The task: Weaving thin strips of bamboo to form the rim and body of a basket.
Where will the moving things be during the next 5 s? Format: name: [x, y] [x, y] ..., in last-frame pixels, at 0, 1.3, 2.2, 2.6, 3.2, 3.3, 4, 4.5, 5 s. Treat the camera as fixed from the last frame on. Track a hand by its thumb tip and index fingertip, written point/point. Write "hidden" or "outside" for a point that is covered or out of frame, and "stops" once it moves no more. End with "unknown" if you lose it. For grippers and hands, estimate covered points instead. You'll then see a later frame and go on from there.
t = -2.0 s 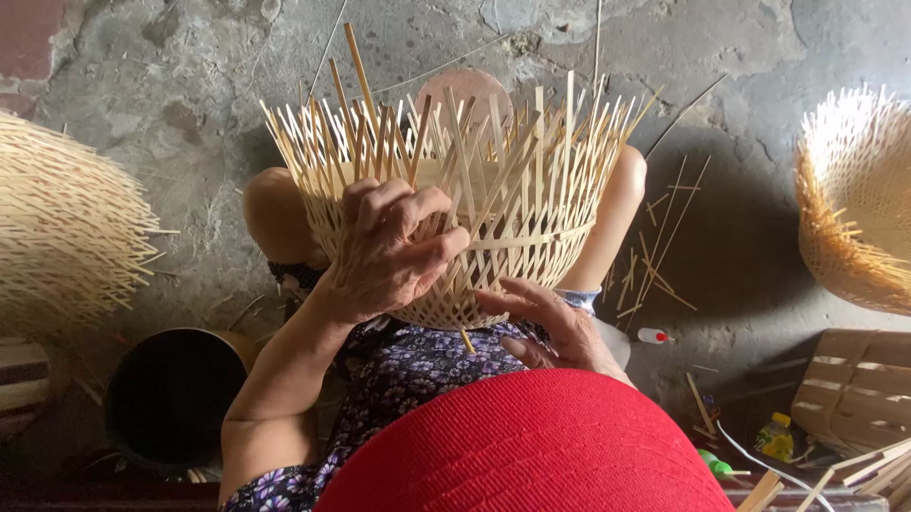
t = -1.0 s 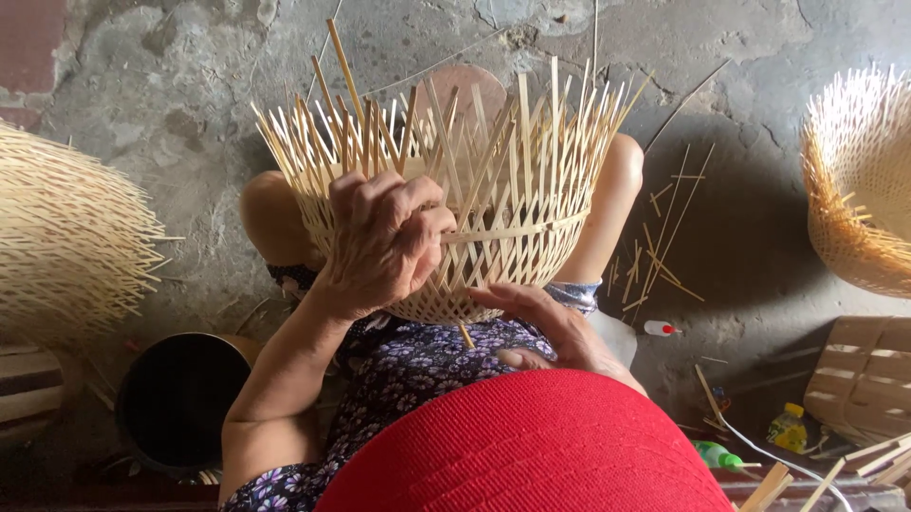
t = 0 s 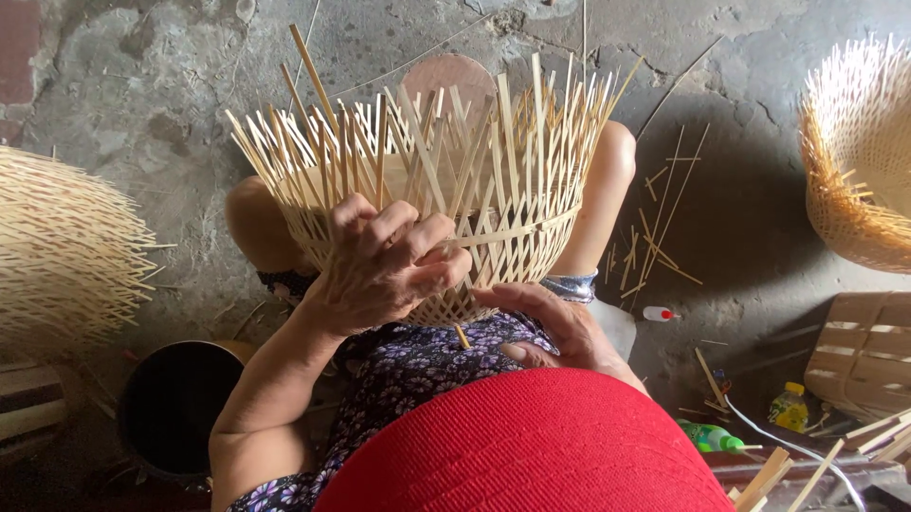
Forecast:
open-weave bamboo basket with a horizontal band: [430, 213] [434, 226] [430, 226] [421, 230] [425, 225] stops
left hand: [457, 246]/[451, 259] [449, 322]/[446, 295] [453, 323]/[455, 296] [424, 316]/[410, 302] [445, 329]/[436, 294] [442, 326]/[436, 289] [421, 311]/[405, 275] [398, 290]/[380, 268] [405, 292]/[381, 268]
right hand: [503, 357]/[491, 290] [517, 210]/[532, 156] [493, 211]/[507, 197] [501, 217]/[535, 160] [474, 230]/[469, 217] [474, 225]/[474, 215] [475, 216]/[459, 206] [441, 294]/[445, 293] [444, 273]/[454, 274]

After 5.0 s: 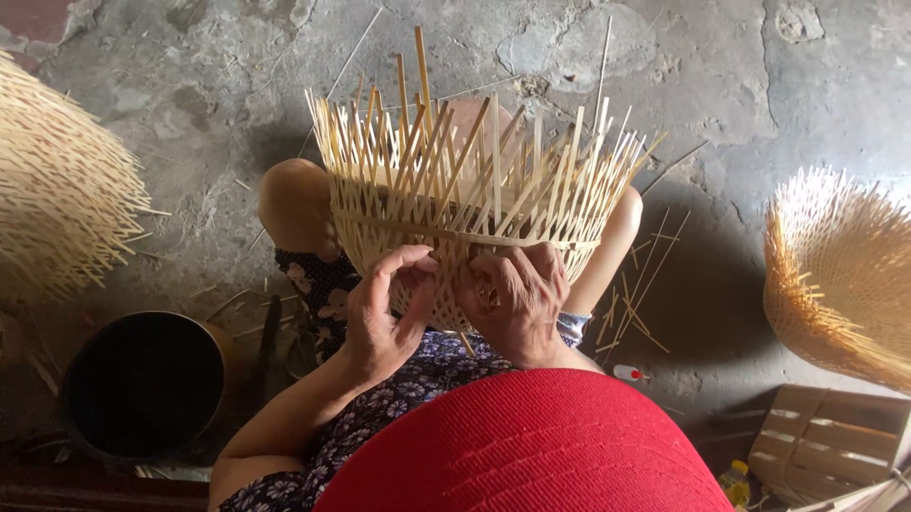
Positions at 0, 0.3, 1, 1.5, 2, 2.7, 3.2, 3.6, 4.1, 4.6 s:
left hand: [429, 279]/[419, 249] [434, 283]/[428, 254] [485, 236]/[475, 165] [478, 238]/[469, 230] [490, 220]/[483, 206] [446, 299]/[435, 248] [448, 310]/[430, 259] [449, 314]/[425, 263] [450, 316]/[440, 265] [451, 313]/[438, 260]
right hand: [466, 268]/[480, 269] [461, 271]/[482, 260] [514, 264]/[534, 262] [513, 262]/[529, 257] [517, 253]/[531, 251] [492, 237]/[480, 224] [491, 238]/[479, 225] [484, 241]/[481, 225] [477, 218]/[499, 216] [494, 204]/[512, 220]

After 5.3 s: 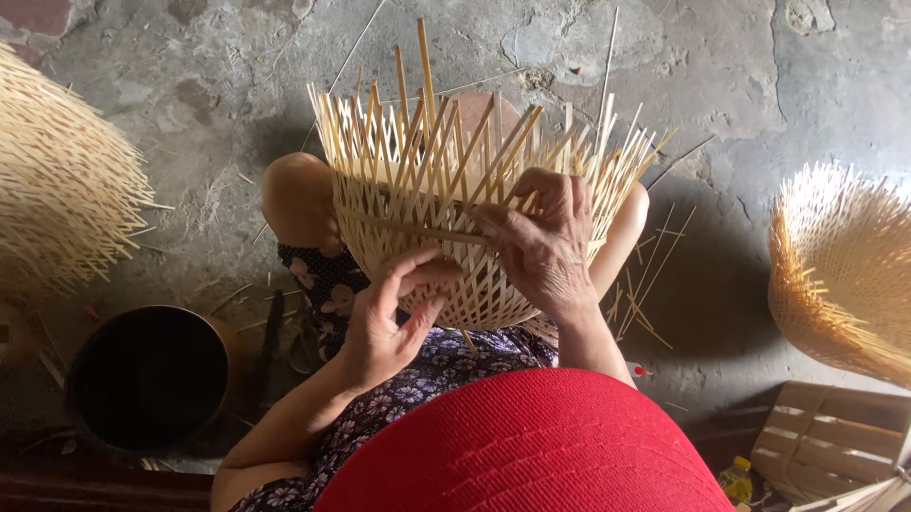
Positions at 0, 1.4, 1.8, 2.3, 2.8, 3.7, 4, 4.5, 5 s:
open-weave bamboo basket with a horizontal band: [470, 216] [491, 212] [486, 211] [481, 212] [473, 219] [486, 225] [491, 226] [488, 229] [484, 226]
left hand: [445, 293]/[435, 251] [501, 225]/[496, 191] [507, 223]/[493, 216] [516, 219]/[506, 196] [497, 220]/[475, 223] [488, 235]/[475, 227] [485, 236]/[474, 252] [472, 235]/[460, 244] [465, 223]/[456, 216]
right hand: [478, 223]/[475, 208] [548, 208]/[564, 191] [534, 209]/[552, 208] [540, 204]/[551, 208] [518, 219]/[524, 219] [519, 255]/[517, 235] [503, 214]/[522, 146] [490, 217]/[495, 194] [489, 219]/[493, 211]

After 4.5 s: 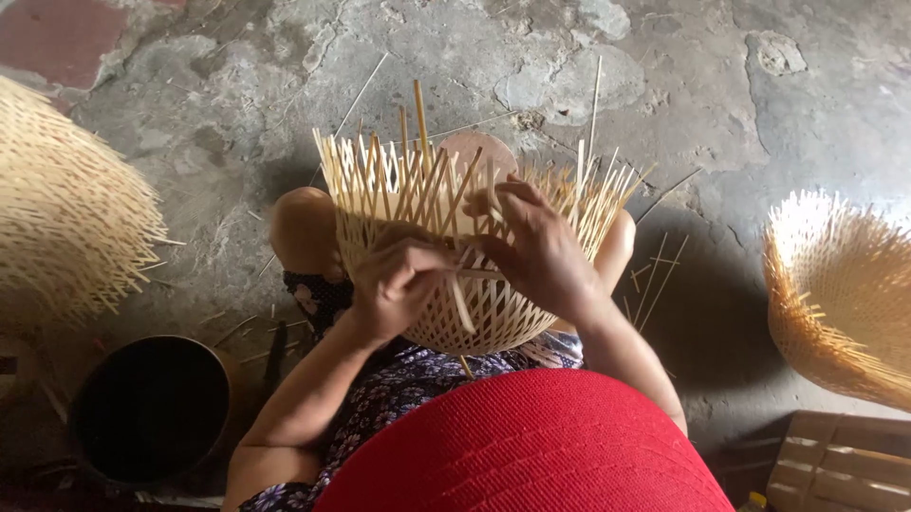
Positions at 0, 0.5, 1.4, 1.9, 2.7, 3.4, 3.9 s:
open-weave bamboo basket with a horizontal band: [470, 249] [465, 246] [465, 250] [444, 239] [446, 234] [454, 237] [462, 236]
left hand: [455, 256]/[444, 264] [449, 245]/[440, 238] [327, 225]/[306, 192] [345, 235]/[325, 196] [316, 221]/[301, 182] [422, 259]/[406, 237] [474, 260]/[466, 250]
right hand: [470, 237]/[474, 216] [470, 239]/[473, 231] [626, 245]/[604, 215] [602, 245]/[608, 239] [508, 276]/[519, 279] [504, 282]/[512, 282] [527, 264]/[543, 258]

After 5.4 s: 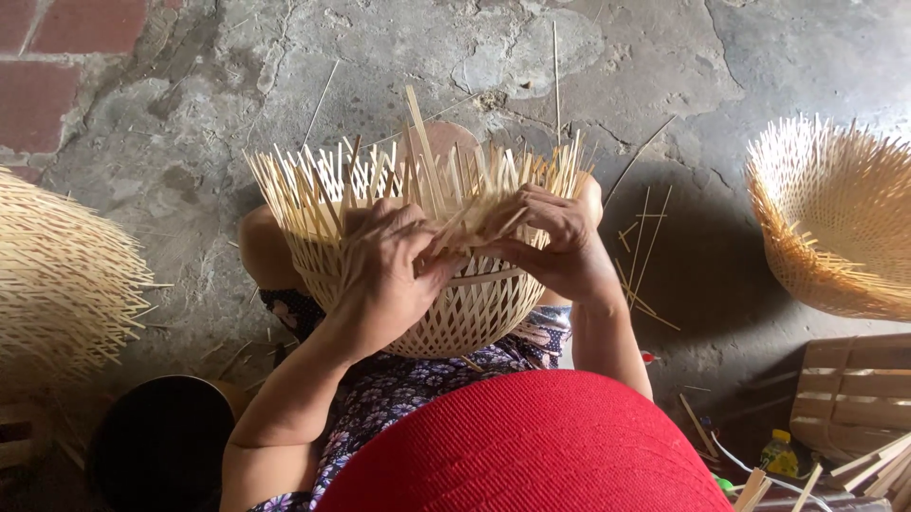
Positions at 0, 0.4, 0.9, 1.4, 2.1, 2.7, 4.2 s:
left hand: [457, 255]/[439, 246] [457, 249]/[430, 240] [459, 256]/[446, 257] [446, 254]/[442, 266] [440, 249]/[414, 247] [435, 261]/[418, 260] [416, 267]/[390, 235]
right hand: [481, 246]/[487, 233] [481, 242]/[487, 233] [460, 240]/[476, 236] [460, 235]/[467, 222] [444, 239]/[452, 224] [441, 219]/[448, 189] [436, 198]/[454, 128]

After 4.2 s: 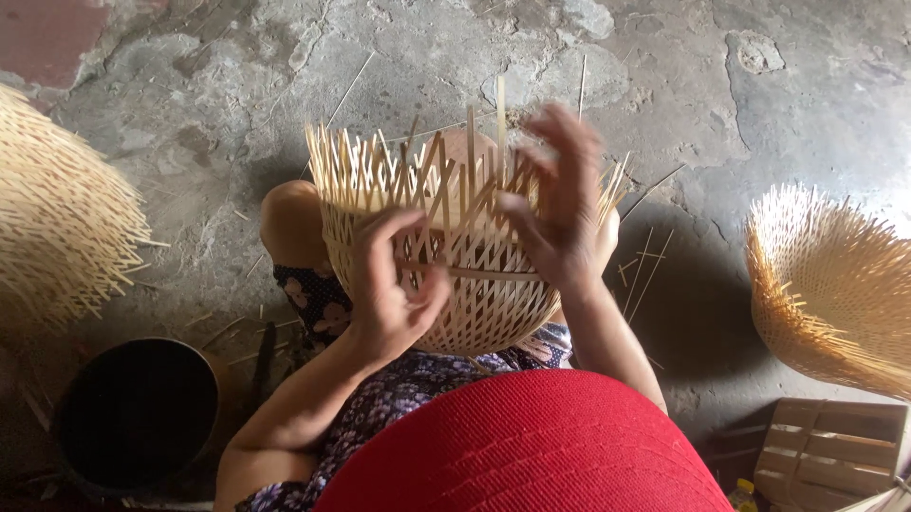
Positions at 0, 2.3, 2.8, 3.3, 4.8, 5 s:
open-weave bamboo basket with a horizontal band: [455, 250] [478, 249] [502, 256] [430, 265] [459, 274] [468, 264]
right hand: [487, 193]/[519, 127] [473, 289]/[466, 268] [606, 260]/[654, 245] [617, 260]/[591, 229] [511, 253]/[524, 231] [558, 229]/[534, 220]

